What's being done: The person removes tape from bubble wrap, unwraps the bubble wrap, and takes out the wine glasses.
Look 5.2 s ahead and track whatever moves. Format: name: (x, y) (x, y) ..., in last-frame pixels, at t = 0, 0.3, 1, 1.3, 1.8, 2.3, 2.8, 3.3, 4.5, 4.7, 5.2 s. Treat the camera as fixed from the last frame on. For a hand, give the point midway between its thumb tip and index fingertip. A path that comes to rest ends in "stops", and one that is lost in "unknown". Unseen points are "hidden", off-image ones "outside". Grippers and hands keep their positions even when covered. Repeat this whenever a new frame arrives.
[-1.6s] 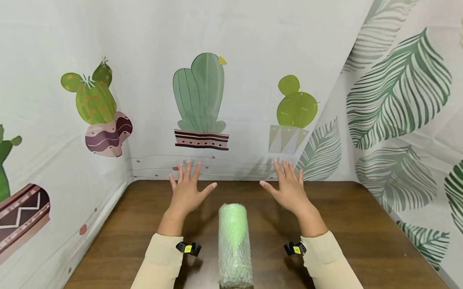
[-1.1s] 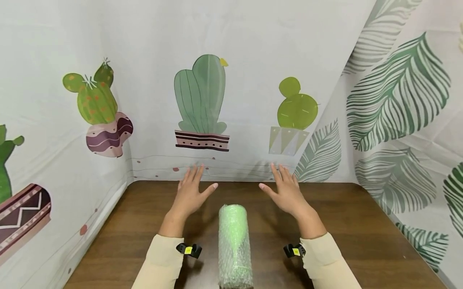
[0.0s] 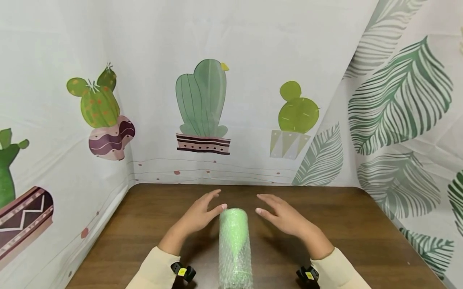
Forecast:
green wine glass in bubble wrap: (235, 249) (235, 249) (236, 248) (236, 248) (240, 242) (241, 237) stops
left hand: (224, 198) (228, 206) (232, 213) (233, 212) (232, 206) (231, 207) (230, 208) (227, 205) (228, 207) stops
right hand: (259, 203) (254, 212) (249, 222) (249, 221) (250, 214) (251, 210) (252, 212) (253, 212) (253, 219) stops

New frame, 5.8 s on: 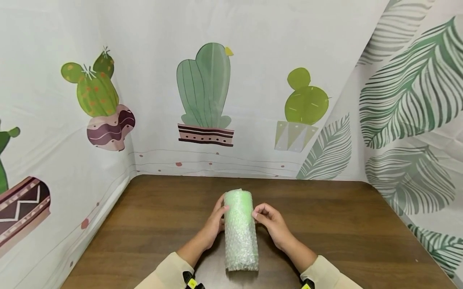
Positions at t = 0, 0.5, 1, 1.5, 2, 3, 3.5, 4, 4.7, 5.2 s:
green wine glass in bubble wrap: (240, 230) (237, 226) (236, 226) (235, 227) (234, 227) stops

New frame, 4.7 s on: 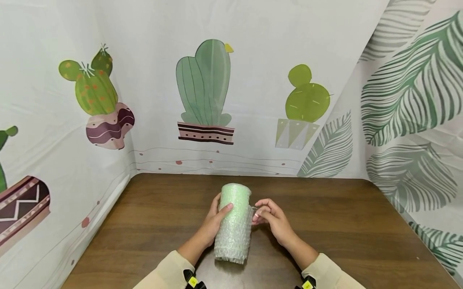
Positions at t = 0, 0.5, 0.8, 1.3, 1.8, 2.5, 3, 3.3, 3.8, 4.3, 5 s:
right hand: (259, 210) (259, 209) (259, 209) (258, 213) (259, 213) (256, 210) (255, 211) (255, 212) (253, 216) (255, 219) (255, 214)

